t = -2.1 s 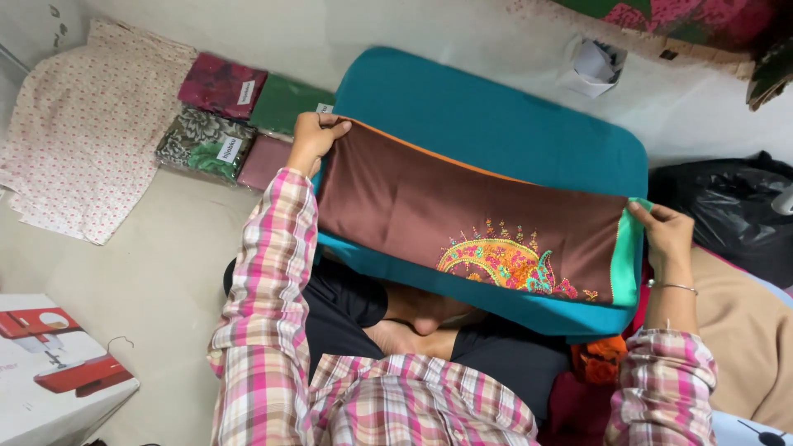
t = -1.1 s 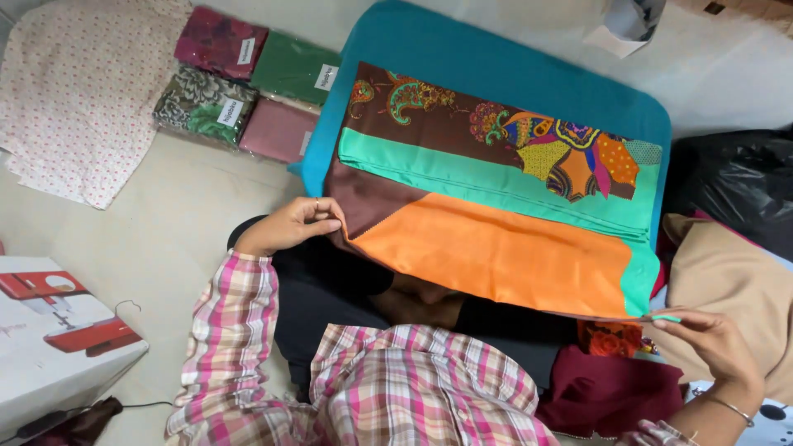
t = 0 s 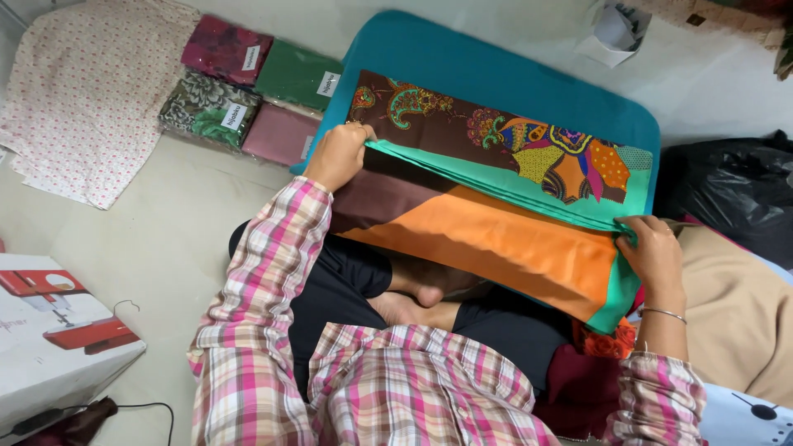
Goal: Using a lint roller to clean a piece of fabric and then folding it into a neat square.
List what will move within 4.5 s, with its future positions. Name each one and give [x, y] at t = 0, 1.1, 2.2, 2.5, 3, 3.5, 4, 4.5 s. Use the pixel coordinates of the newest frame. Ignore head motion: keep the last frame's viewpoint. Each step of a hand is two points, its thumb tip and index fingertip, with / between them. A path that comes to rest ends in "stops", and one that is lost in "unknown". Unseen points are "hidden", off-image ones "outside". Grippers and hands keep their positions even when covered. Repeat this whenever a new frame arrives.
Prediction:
brown patterned satin scarf: [489, 198] [488, 195] [509, 179] [503, 167] [503, 166] [501, 165] [498, 162] [500, 158]
left hand: [352, 144]/[372, 142] [334, 220]/[316, 212] [343, 122]/[333, 129] [361, 80]/[359, 93] [370, 83]/[369, 87] [364, 72]/[366, 72] [366, 69]/[366, 68] [457, 150]/[460, 130]
right hand: [627, 240]/[619, 220] [636, 301]/[642, 292] [699, 203]/[705, 206] [652, 160]/[650, 165] [653, 151]/[654, 155] [641, 153]/[647, 158] [652, 149]/[654, 161] [456, 171]/[462, 141]

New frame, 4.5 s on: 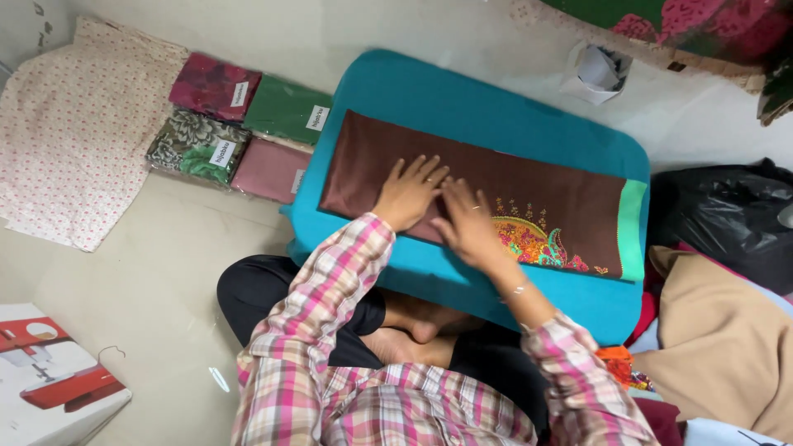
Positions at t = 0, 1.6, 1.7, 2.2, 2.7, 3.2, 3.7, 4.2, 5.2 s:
white lint roller with grey handle: hidden hidden [660, 161] [392, 169] [406, 186] [430, 207] [479, 230] [520, 201] [628, 197]
left hand: [441, 189]/[445, 169] [365, 178]/[353, 148] [352, 167]/[334, 141] [345, 155]/[348, 132] [370, 167]/[369, 143] [379, 172]/[364, 141] [415, 169]/[404, 135] stops
right hand: [441, 211]/[446, 180] [753, 255]/[771, 245] [649, 259]/[656, 244] [405, 221]/[406, 184] [407, 230]/[420, 195] [435, 252]/[447, 215] [488, 272]/[496, 237] [513, 247]/[530, 218] [607, 238]/[633, 216]

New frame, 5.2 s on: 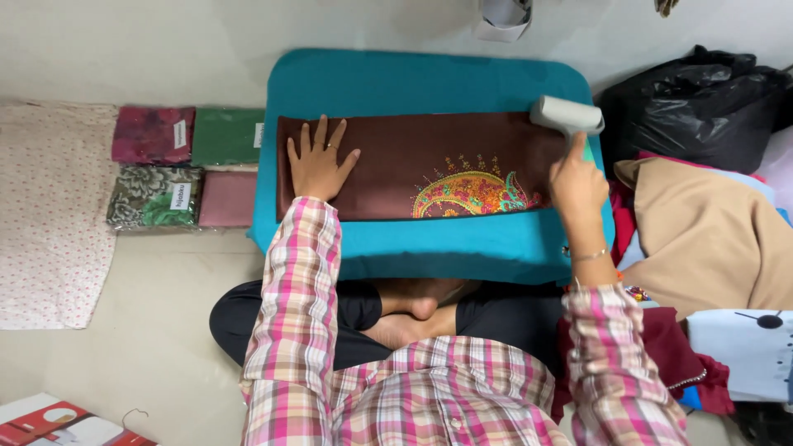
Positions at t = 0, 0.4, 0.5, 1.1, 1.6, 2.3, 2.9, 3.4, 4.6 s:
brown patterned satin scarf: [440, 166] [440, 166] [440, 166] [440, 166] [440, 166] [440, 166] [440, 166] [440, 166] [438, 141]
white lint roller with grey handle: [569, 123] [566, 195] [503, 189] [350, 175] [423, 161] [503, 170] [567, 176] outside [717, 66]
left hand: [358, 151]/[343, 123] [351, 144]/[331, 117] [334, 138]/[318, 112] [294, 138]/[297, 107] [357, 146]/[343, 122] [357, 151]/[339, 124] [356, 152]/[338, 125] [358, 153]/[338, 123] [257, 103]/[269, 91]
right hand: [561, 167]/[579, 139] [568, 248]/[578, 216] [520, 249]/[522, 207] [368, 220]/[364, 183] [431, 204]/[439, 170] [504, 212]/[518, 183] [561, 217]/[579, 192] outside [602, 90]/[605, 82]

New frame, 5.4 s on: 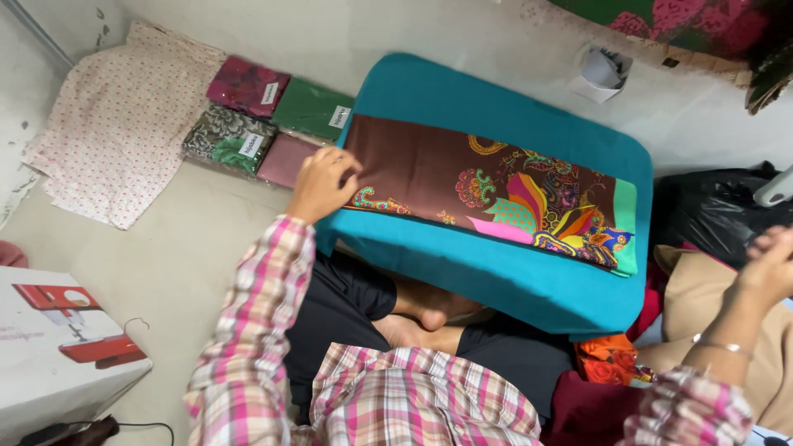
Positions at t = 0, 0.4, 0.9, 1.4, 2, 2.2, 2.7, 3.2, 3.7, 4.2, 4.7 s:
white lint roller with grey handle: [777, 187] [618, 185] [420, 183] [404, 174] [400, 165] [402, 205] [409, 197] [448, 141] [471, 196] [502, 215] [535, 150]
left hand: [352, 178]/[360, 171] [378, 158]/[372, 132] [377, 152]/[364, 119] [370, 150]/[358, 121] [359, 148]/[353, 119] [368, 153]/[361, 119] [367, 150]/[377, 129] [392, 168]/[384, 139] stops
right hand: [775, 233]/[766, 221] outside/[775, 190] [449, 232]/[445, 194] [415, 226]/[415, 187] [398, 216]/[407, 177] [402, 261]/[408, 219] [411, 255]/[411, 216] [444, 188]/[450, 154] [471, 248]/[476, 210] [487, 273]/[503, 237] [520, 197]/[534, 167]

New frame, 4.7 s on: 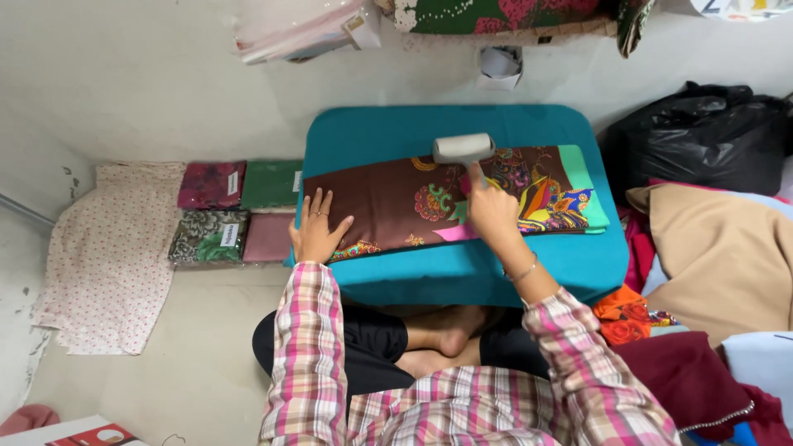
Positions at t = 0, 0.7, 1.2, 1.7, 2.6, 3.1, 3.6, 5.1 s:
white lint roller with grey handle: [466, 154] [533, 164] [558, 180] [570, 229] [580, 223] [387, 233] [543, 248] [523, 165]
right hand: [472, 199]/[474, 168] [530, 209]/[542, 179] [557, 225]/[568, 196] [567, 283]/[582, 249] [601, 267]/[604, 242] [423, 242]/[409, 231] [578, 265]/[568, 246] [527, 192]/[533, 174]

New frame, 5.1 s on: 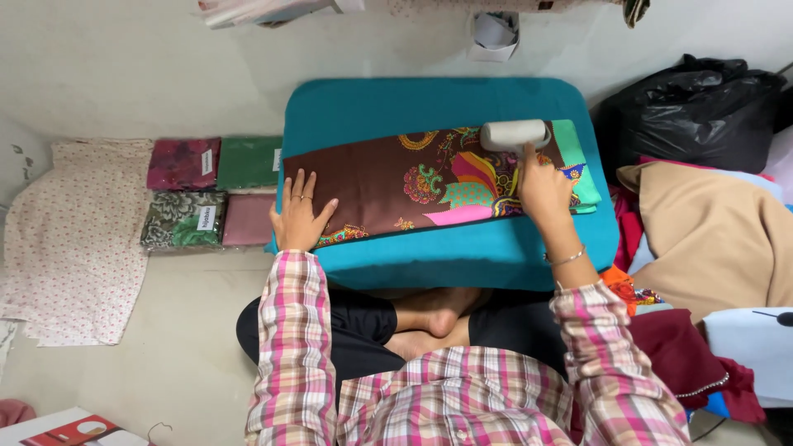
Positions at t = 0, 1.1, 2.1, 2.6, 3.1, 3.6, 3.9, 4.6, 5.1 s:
white lint roller with grey handle: [518, 140] [559, 205] [550, 171] [524, 194] [493, 133] [450, 179] [425, 146] [348, 168] [303, 178]
left hand: [335, 201]/[314, 175] [334, 201]/[313, 175] [334, 202]/[314, 176] [334, 202]/[314, 176] [331, 200]/[313, 176] [327, 202]/[311, 177] [320, 203]/[308, 180] [292, 204]/[295, 183] [284, 208]/[271, 182]
right hand: [522, 168]/[527, 150] [563, 237]/[571, 215] [554, 199]/[560, 179] [525, 226]/[532, 203] [492, 164]/[499, 144] [455, 213]/[460, 187] [430, 179]/[435, 156] [359, 202]/[360, 175] [321, 208]/[317, 181]

